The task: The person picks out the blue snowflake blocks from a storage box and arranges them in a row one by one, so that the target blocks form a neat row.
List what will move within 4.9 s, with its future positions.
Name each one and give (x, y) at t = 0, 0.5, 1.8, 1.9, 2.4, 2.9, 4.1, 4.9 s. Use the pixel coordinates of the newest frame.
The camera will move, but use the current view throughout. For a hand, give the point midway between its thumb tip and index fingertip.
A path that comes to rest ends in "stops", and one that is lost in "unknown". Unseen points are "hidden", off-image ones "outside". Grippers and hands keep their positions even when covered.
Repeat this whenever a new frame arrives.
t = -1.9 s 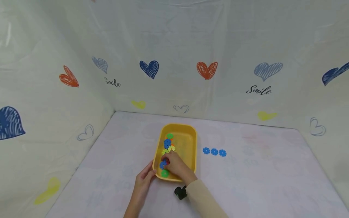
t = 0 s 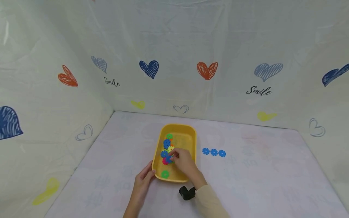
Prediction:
blue snowflake block: (169, 159) (182, 156) (225, 155) (228, 155) (232, 156) stops
right hand: (169, 158) (183, 155) (228, 156) (230, 155) (235, 156) stops

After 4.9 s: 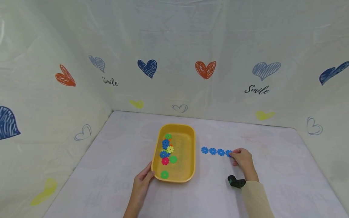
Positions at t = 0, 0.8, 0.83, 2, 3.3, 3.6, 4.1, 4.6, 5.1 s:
right hand: (232, 156) (232, 156) (232, 156) (213, 142) (164, 150) (161, 152) (160, 153) stops

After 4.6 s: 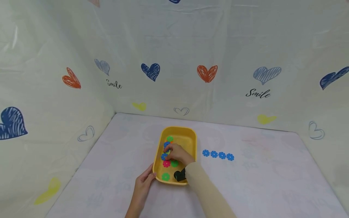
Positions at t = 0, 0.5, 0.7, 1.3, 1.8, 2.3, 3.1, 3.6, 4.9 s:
blue snowflake block: (164, 157) (164, 157) (164, 157) (164, 157) (165, 156) (166, 155) (181, 150) (194, 150) (231, 156)
right hand: (162, 157) (163, 157) (162, 157) (163, 157) (164, 157) (165, 156) (182, 150) (196, 150) (234, 158)

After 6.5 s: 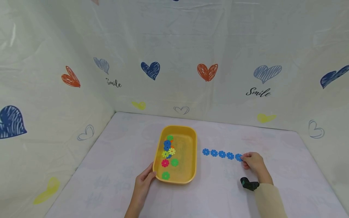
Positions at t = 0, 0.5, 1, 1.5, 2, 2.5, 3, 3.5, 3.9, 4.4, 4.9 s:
right hand: (244, 160) (243, 159) (243, 159) (242, 159) (242, 158) (240, 154) (220, 148) (194, 144) (180, 146) (172, 149) (169, 146)

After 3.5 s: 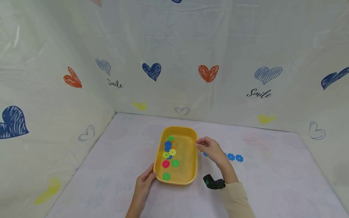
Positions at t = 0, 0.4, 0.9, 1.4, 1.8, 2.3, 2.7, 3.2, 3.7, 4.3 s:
right hand: (195, 145) (181, 147) (173, 149) (170, 146) (168, 148) (166, 149) (163, 155) (163, 156) (165, 158) (168, 162)

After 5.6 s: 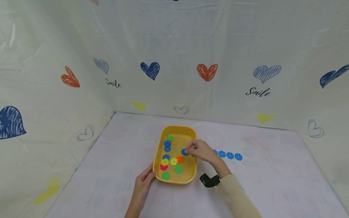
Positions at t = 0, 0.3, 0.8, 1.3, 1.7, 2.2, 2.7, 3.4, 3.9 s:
blue snowflake block: (184, 152) (199, 152) (221, 153) (239, 156) (246, 158) stops
right hand: (185, 153) (199, 152) (222, 154) (241, 157) (250, 160) stops

